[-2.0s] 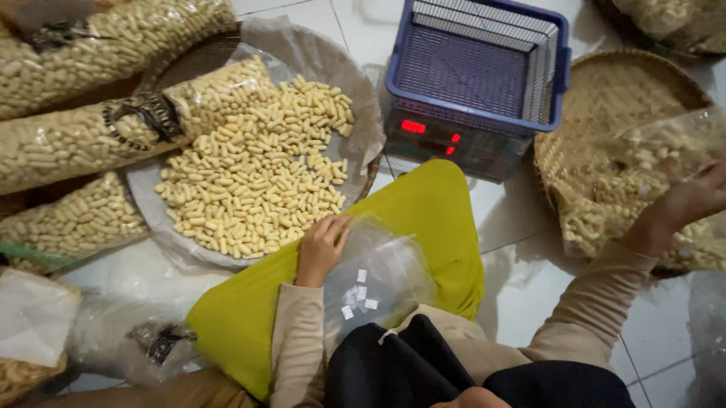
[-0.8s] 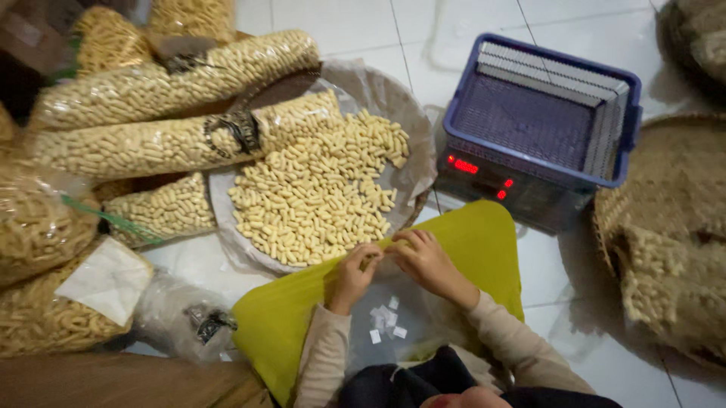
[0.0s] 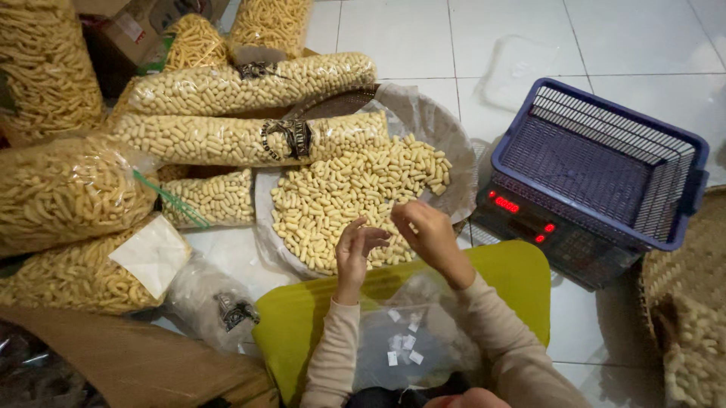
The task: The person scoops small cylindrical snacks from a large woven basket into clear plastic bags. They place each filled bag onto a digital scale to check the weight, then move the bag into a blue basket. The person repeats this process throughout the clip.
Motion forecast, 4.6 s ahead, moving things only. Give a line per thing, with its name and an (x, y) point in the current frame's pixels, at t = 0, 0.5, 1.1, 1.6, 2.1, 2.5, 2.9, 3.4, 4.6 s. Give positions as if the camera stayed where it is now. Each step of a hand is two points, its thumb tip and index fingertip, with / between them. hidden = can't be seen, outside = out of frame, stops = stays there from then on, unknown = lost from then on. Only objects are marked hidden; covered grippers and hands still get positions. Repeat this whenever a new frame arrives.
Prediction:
small clear plastic snack bag: (397, 266) (383, 261) (387, 262) (380, 268) (380, 269) (380, 269) (380, 269) (380, 269) (374, 239)
left hand: (360, 234)/(364, 218) (357, 233)/(358, 215) (368, 240)/(378, 222) (373, 239)/(375, 226) (369, 237)/(374, 230) (369, 236)/(374, 233) (368, 235)/(374, 236) (369, 237)/(374, 237) (360, 232)/(363, 215)
right hand: (393, 220)/(396, 216) (378, 231)/(373, 225) (384, 216)/(390, 221) (371, 233)/(380, 233) (369, 234)/(377, 233) (370, 234)/(377, 235) (368, 238)/(375, 237) (369, 237)/(375, 236) (380, 233)/(386, 233)

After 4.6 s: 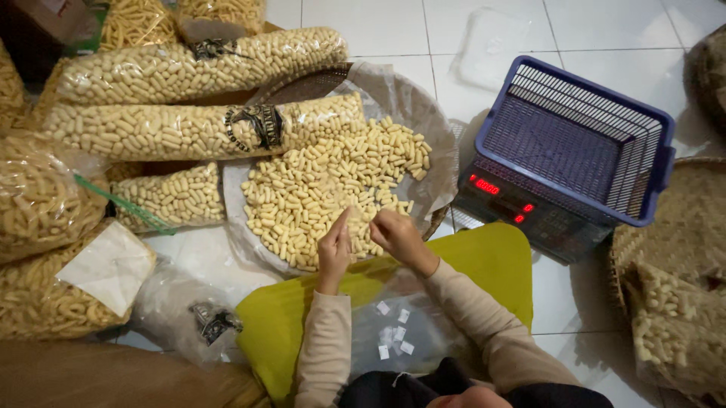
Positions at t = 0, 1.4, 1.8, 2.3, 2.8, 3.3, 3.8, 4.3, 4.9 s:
small clear plastic snack bag: (363, 236) (258, 234) (296, 226) (353, 215) (328, 222) (324, 221) (322, 225) (345, 224) (334, 225)
left hand: (348, 228)/(350, 210) (246, 248)/(243, 239) (287, 239)/(289, 229) (344, 215)/(348, 211) (332, 213)/(335, 205) (324, 215)/(328, 207) (337, 219)/(337, 212) (326, 220)/(334, 216) (344, 226)/(337, 204)
right hand: (370, 230)/(376, 230) (316, 264)/(295, 226) (337, 236)/(316, 219) (363, 198)/(363, 186) (377, 191)/(388, 163) (368, 232)/(361, 215) (348, 222)/(345, 198) (371, 235)/(378, 207) (364, 217)/(365, 195)

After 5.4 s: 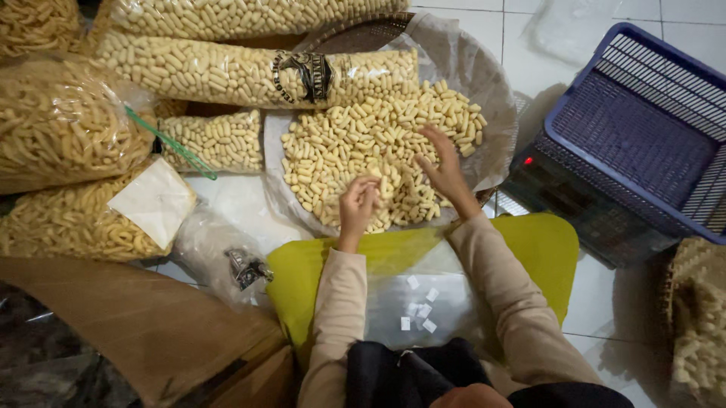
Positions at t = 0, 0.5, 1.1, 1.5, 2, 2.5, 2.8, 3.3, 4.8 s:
small clear plastic snack bag: (383, 187) (361, 184) (370, 179) (373, 181) (358, 169) (384, 176) (381, 174) (355, 157) (357, 184)
left hand: (372, 188)/(375, 180) (344, 187)/(348, 184) (391, 196)/(386, 179) (366, 189)/(364, 180) (347, 185)/(343, 182) (382, 198)/(379, 188) (373, 193)/(372, 186) (343, 185)/(344, 184) (336, 188)/(336, 187)
right hand: (411, 165)/(419, 135) (393, 224)/(382, 200) (387, 185)/(390, 170) (411, 163)/(419, 141) (388, 216)/(382, 203) (399, 158)/(398, 150) (416, 138)/(424, 115) (411, 161)/(407, 143) (404, 219)/(398, 203)

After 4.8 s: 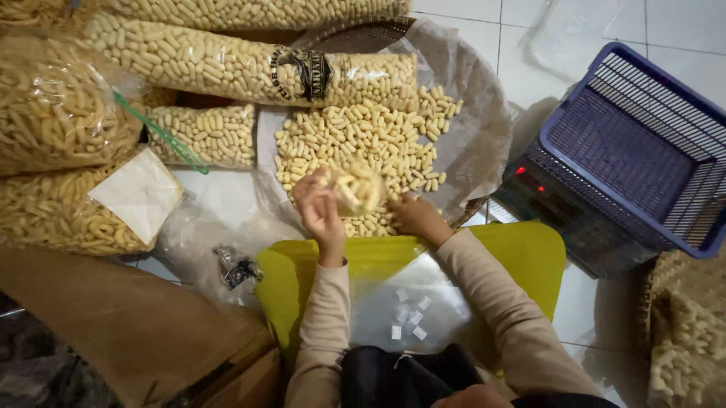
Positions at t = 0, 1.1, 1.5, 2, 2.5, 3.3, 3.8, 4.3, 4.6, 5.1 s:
small clear plastic snack bag: (356, 188) (371, 177) (359, 181) (375, 190) (384, 187) (526, 139) (628, 149) stops
left hand: (335, 191)/(334, 191) (363, 192)/(359, 190) (354, 193)/(349, 191) (388, 206)/(381, 201) (381, 206)/(376, 202) (362, 195)/(348, 179) (338, 184)/(323, 171) (346, 183)/(332, 169) (349, 184)/(336, 169) (352, 181)/(340, 166)
right hand: (397, 225)/(392, 209) (408, 179)/(417, 158) (389, 204)/(388, 190) (380, 167)/(385, 148) (427, 179)/(428, 166) (601, 172)/(583, 155) (662, 187)/(663, 167) (520, 157)/(529, 152) (389, 215)/(391, 191) (462, 168)/(461, 149)

